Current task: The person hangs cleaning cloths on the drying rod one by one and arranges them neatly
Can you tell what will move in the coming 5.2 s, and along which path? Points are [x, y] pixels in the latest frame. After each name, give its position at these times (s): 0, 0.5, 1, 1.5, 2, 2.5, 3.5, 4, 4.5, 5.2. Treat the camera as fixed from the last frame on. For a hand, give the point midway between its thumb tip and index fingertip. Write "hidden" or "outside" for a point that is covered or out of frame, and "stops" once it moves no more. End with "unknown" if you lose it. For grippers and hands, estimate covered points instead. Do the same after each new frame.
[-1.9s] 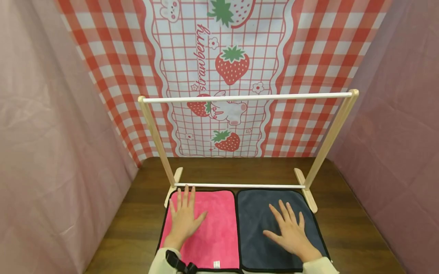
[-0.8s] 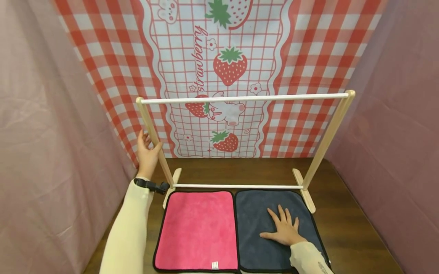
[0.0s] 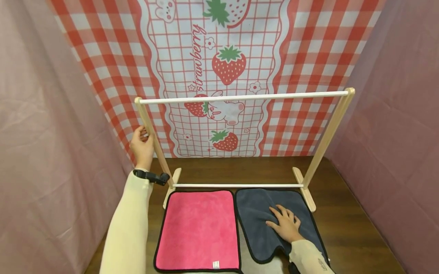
dark blue-gray cleaning cloth: [279, 222] [281, 222] [280, 222] [281, 222] [282, 223] [283, 219] [283, 180] [290, 150] [298, 121] [295, 91]
right hand: [271, 213] [279, 212] [279, 212] [276, 213] [279, 217] [284, 210] [286, 174] [295, 146] [305, 116] [298, 83]

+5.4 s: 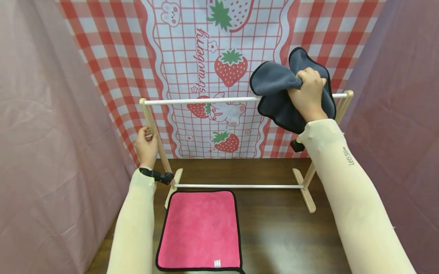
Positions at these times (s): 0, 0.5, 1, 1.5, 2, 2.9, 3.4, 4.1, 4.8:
dark blue-gray cleaning cloth: [294, 91] [293, 101] [296, 105] [297, 107] [296, 108] [296, 109] [297, 109] [301, 111] [301, 111]
left hand: [158, 131] [158, 131] [159, 131] [158, 134] [204, 126] [259, 109] [263, 111] [264, 113] [264, 115]
right hand: [296, 82] [288, 89] [288, 87] [286, 89] [283, 88] [285, 94] [289, 95] [359, 86] [343, 117]

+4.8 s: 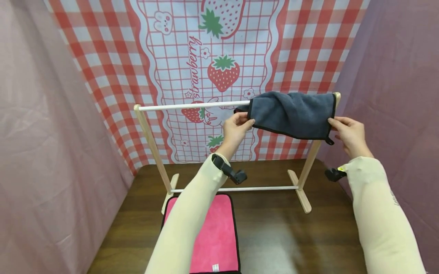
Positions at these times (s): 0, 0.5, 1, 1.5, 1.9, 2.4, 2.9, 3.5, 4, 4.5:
dark blue-gray cleaning cloth: [292, 113] [293, 113] [288, 113] [285, 117] [284, 119] stops
left hand: [256, 118] [252, 120] [244, 123] [244, 137] [242, 143] [241, 143] [240, 145] [231, 161] [215, 177] [194, 184]
right hand: [332, 118] [341, 112] [339, 112] [337, 117] [333, 122] [331, 125] [330, 131] [319, 160] [304, 184] [286, 205]

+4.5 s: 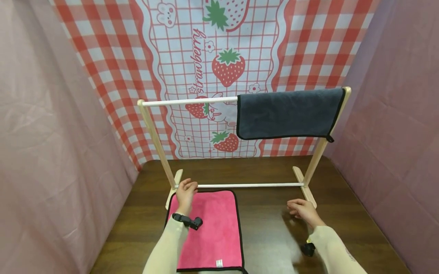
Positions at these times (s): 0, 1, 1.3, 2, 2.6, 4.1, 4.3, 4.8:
pink cleaning cloth: [204, 228] [204, 228] [204, 228] [204, 228] [204, 230] [208, 220] [210, 222] [211, 223]
left hand: [198, 181] [160, 142] [159, 130] [156, 126] stops
right hand: [291, 203] [254, 223] [243, 227] [222, 230] [215, 235] [228, 220] stops

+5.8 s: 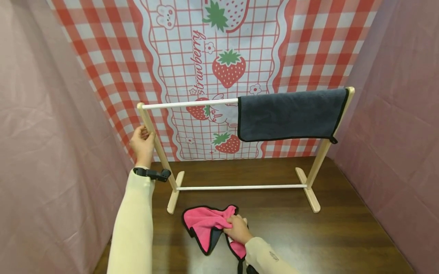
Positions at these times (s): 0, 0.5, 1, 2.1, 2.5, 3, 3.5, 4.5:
pink cleaning cloth: [215, 225] [217, 221] [217, 207] [214, 165] [208, 143] [203, 114] [199, 92] [201, 112]
right hand: [230, 230] [232, 221] [231, 207] [230, 166] [227, 144] [223, 114] [220, 91] [216, 99]

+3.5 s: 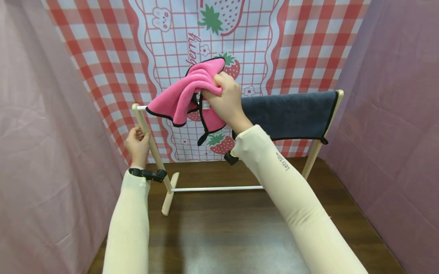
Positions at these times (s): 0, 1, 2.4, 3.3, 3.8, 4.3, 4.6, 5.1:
pink cleaning cloth: [195, 93] [196, 113] [196, 119] [187, 114] [188, 119] [189, 121] [189, 121] [192, 127]
left hand: [151, 130] [151, 130] [174, 138] [148, 94] [150, 101] [154, 116] [163, 125] [157, 121]
right hand: [216, 93] [211, 101] [212, 102] [212, 104] [212, 105] [212, 106] [213, 106] [220, 100]

